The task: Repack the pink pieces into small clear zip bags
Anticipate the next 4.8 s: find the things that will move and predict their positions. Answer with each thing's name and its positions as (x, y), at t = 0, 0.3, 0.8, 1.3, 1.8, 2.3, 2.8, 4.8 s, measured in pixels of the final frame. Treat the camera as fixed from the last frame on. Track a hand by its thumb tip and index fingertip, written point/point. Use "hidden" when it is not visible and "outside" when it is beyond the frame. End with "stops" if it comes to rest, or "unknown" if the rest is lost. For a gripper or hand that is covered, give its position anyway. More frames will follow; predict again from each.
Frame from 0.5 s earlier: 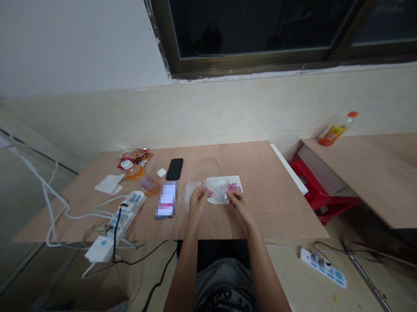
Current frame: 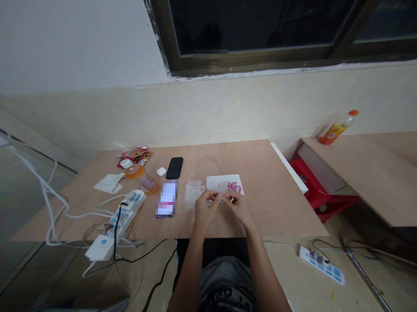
left hand: (219, 195)/(218, 195) (219, 196)/(219, 197) (220, 197)/(221, 200) (221, 199)/(221, 201) (221, 196)/(220, 202) (224, 200)/(224, 208) (220, 199)/(221, 205) (219, 197)/(217, 193)
right hand: (221, 197)/(222, 201) (219, 199)/(220, 203) (220, 200)/(218, 202) (223, 199)/(222, 204) (221, 199)/(219, 203) (233, 192)/(231, 196) (225, 196)/(219, 197) (228, 190)/(228, 198)

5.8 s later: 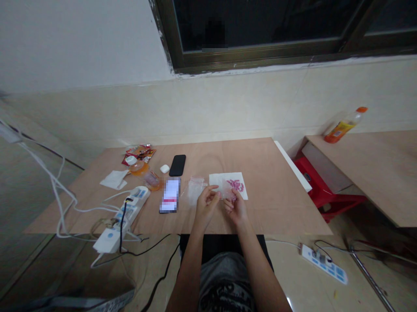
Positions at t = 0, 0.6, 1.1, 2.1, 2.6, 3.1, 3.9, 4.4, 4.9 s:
small clear zip bag: (225, 190) (224, 192) (222, 193) (192, 192) (193, 192) (195, 191) (200, 188) stops
left hand: (221, 192)/(219, 188) (219, 196)/(219, 188) (217, 194)/(216, 188) (196, 190)/(193, 185) (200, 199)/(197, 193) (196, 201)/(194, 198) (203, 183)/(196, 174) (203, 184)/(199, 178) (207, 186)/(199, 183)
right hand: (231, 189)/(231, 197) (228, 190)/(227, 195) (231, 191)/(232, 198) (234, 175)/(235, 181) stops

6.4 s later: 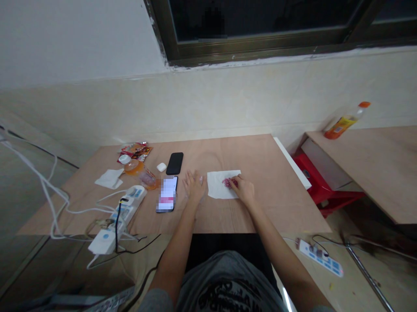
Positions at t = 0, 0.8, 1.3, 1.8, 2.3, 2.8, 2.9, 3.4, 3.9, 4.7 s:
left hand: (204, 179)/(197, 171) (210, 179)/(207, 173) (218, 186)/(217, 191) stops
right hand: (230, 181)/(231, 181) (244, 179)/(242, 181) stops

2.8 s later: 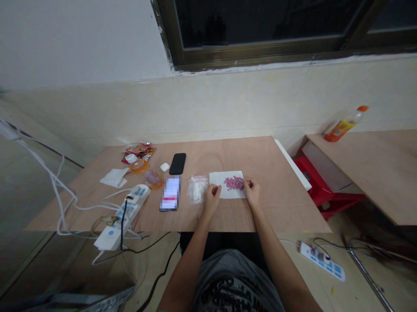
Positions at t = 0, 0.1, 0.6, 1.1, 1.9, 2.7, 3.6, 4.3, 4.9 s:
left hand: (221, 187)/(219, 192) (221, 187)/(219, 192) (221, 187)/(219, 192) (221, 187)/(219, 193) (221, 187)/(220, 193) (221, 188)/(219, 194) (222, 189)/(219, 194) (221, 189)/(219, 194) (202, 183)/(194, 180)
right hand: (244, 180)/(242, 182) (244, 180)/(243, 183) (244, 180)/(242, 183) (244, 180)/(242, 182) (244, 180)/(242, 183) (243, 181)/(242, 184) (244, 182)/(242, 185) (243, 182)/(242, 184) (249, 188)/(247, 190)

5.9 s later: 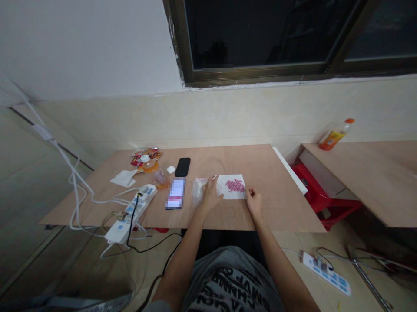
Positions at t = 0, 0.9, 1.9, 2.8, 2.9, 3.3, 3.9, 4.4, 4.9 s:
small clear zip bag: (206, 186) (210, 189) (225, 191) stops
left hand: (221, 195)/(218, 177) (228, 199)/(220, 188) (231, 197)/(225, 186) stops
right hand: (246, 189)/(245, 192) (244, 191)/(244, 191) (242, 191)/(244, 192) (242, 193)/(244, 193) (241, 193)/(244, 193) (241, 192)/(244, 192) (231, 191)/(228, 195) (242, 192)/(245, 191) (242, 191)/(245, 191)

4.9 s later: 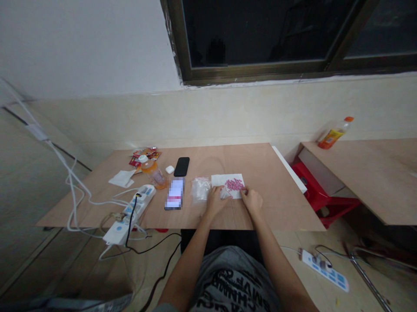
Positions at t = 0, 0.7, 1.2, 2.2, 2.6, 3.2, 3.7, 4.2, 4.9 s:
right hand: (241, 190)/(244, 191) (232, 191)/(231, 192) (233, 192)/(233, 189) (232, 190)/(232, 189) (232, 191)/(231, 189) (231, 192)/(230, 190) (231, 191)/(231, 190) (231, 191)/(228, 192) (244, 189)/(245, 189)

